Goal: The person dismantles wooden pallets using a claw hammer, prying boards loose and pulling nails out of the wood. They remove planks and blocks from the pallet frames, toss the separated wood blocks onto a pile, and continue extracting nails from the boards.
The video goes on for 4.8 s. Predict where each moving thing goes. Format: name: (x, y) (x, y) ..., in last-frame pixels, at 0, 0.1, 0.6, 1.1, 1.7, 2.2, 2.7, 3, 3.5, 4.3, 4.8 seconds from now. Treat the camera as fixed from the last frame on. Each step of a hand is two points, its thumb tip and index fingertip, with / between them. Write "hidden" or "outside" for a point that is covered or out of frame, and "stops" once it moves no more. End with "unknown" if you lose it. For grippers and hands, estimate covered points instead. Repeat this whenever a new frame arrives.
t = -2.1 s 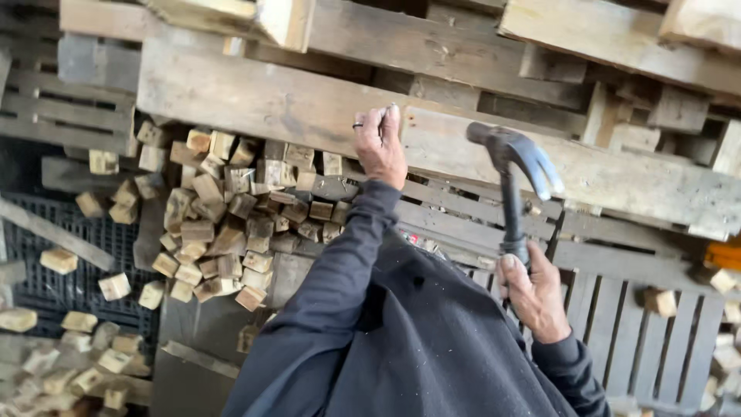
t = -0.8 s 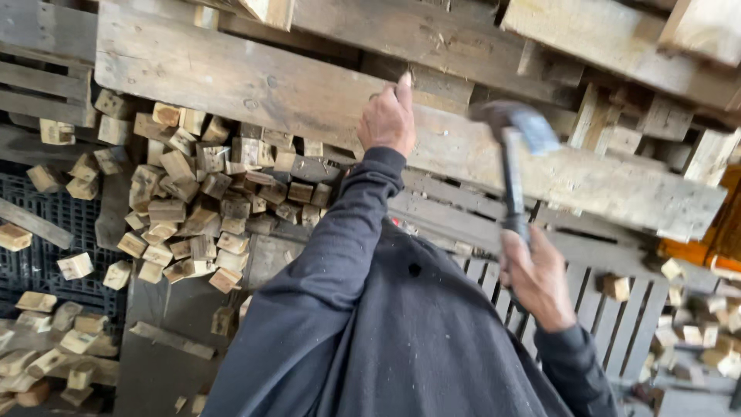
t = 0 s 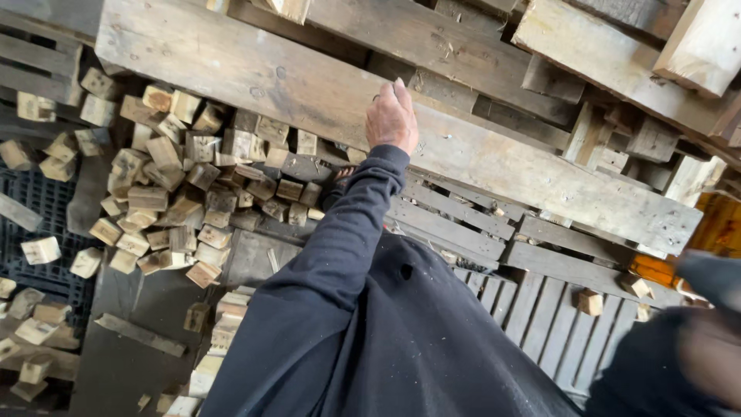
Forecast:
claw hammer: (716, 281) (656, 258) (687, 331) (704, 305) (471, 131) outside (428, 50) (428, 50) (428, 50) hidden hidden
long pale wooden plank: (556, 185) (556, 185) (556, 185) (556, 185) (556, 185) (556, 185) (556, 185) (556, 185) (542, 219) (549, 403) outside
left hand: (400, 79)/(398, 91) (400, 77)/(398, 89) (399, 82)/(397, 92) (400, 82)/(398, 93) outside/(348, 10) outside (473, 108)/(449, 98) (402, 56)/(381, 15) (442, 159)/(431, 138) (517, 306)/(511, 294) (491, 398)/(484, 381)
right hand: (720, 316)/(674, 294) (526, 233)/(513, 239) (509, 241)/(504, 256) (644, 252)/(628, 245) (468, 198)/(475, 202) (442, 68)/(453, 37) (460, 281)/(465, 272) (462, 342)/(463, 338) (488, 335)/(483, 331) (472, 325)/(462, 302) (460, 408)/(458, 374)

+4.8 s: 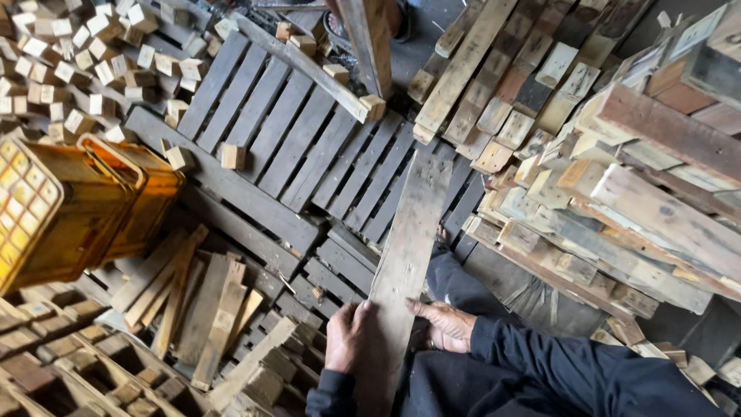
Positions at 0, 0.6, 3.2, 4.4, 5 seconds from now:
long pale wooden plank: (403, 266) (420, 111) (444, 51) stops
left hand: (368, 303)/(368, 311) (371, 168)/(360, 172) (407, 76)/(395, 73) (424, 153)/(420, 149) (423, 95)/(422, 103)
right hand: (407, 301)/(395, 316) (381, 188)/(369, 176) (392, 149)/(386, 154) (416, 121)/(412, 122) (399, 121)/(386, 119)

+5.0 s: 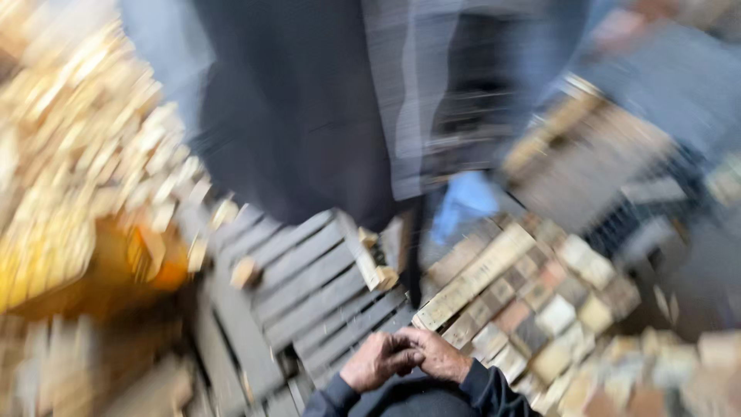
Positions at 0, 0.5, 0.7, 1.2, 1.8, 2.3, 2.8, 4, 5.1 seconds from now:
left hand: (421, 355)/(420, 355) (323, 377)/(330, 369) outside outside outside outside outside outside outside
right hand: (398, 354)/(388, 347) (340, 366)/(328, 367) (329, 404)/(324, 404) outside outside outside outside outside outside

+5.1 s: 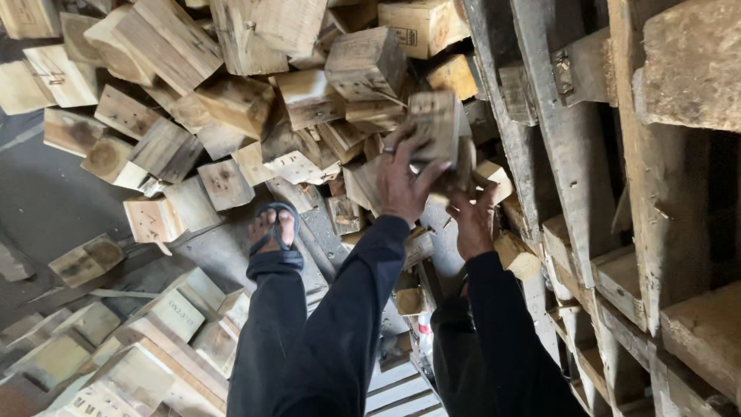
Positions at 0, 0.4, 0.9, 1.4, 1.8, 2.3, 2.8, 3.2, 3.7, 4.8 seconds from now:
grey wooden block with dark nail marks: (434, 127) (389, 196) (429, 378) hidden hidden hidden hidden hidden hidden hidden
tan wooden block: (460, 168) (437, 204) (491, 347) hidden outside outside hidden hidden hidden hidden
left hand: (455, 155)/(429, 127) (409, 192)/(355, 170) (413, 356)/(379, 287) unknown
right hand: (445, 181)/(458, 157) (415, 219)/(447, 176) (481, 332)/(481, 292) unknown

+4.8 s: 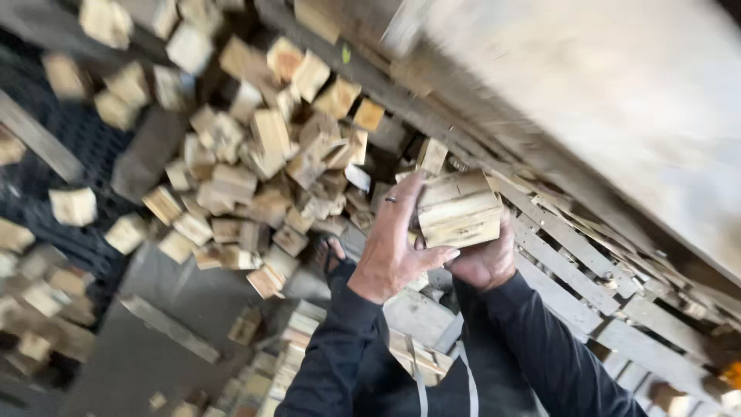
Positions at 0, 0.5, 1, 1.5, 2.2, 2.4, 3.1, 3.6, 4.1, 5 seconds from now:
yellowish wooden block: (459, 210) outside outside outside outside outside outside outside outside outside
left hand: (454, 253)/(418, 175) outside (724, 252)/outside outside/(708, 104) outside outside outside outside outside/(734, 89) outside
right hand: (510, 211)/(461, 174) outside outside outside outside outside outside outside outside outside

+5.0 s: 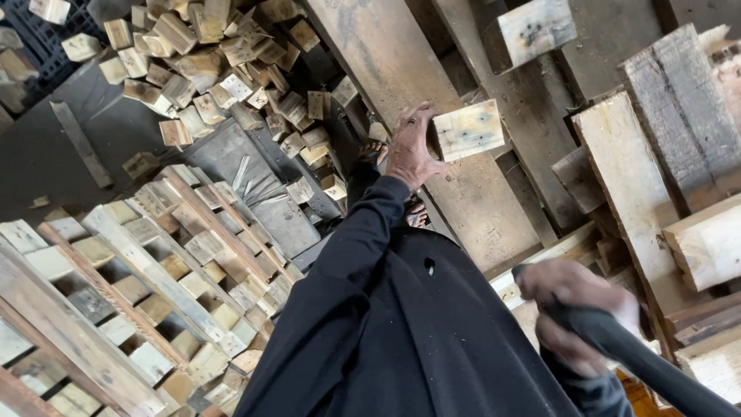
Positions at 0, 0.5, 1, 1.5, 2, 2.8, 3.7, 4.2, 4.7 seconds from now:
claw hammer: (648, 365) (662, 355) (481, 195) (496, 231) (504, 225) (574, 190) (521, 222) (523, 238) (500, 234)
grey wooden block with dark nail marks: (533, 32) (533, 32) (533, 32) (525, 44) (477, 77) (478, 136) (480, 138) (489, 93) (544, 26)
yellowish wooden block: (468, 131) (468, 130) (443, 146) (456, 150) stops
left hand: (458, 165)/(439, 109) (455, 162)/(439, 109) (427, 178)/(419, 123) (501, 97)/(492, 28) (437, 107)/(426, 69) (464, 178)/(448, 116) (461, 183)/(447, 120) (469, 136)/(453, 92) (495, 28)/outside
right hand: (554, 319)/(543, 298) (636, 349)/(595, 284) (480, 238)/(477, 250) (480, 258)/(470, 276) (480, 260)/(475, 271) (564, 273)/(558, 284) (529, 265)/(531, 257) (506, 272)/(493, 273) (482, 269)/(472, 279)

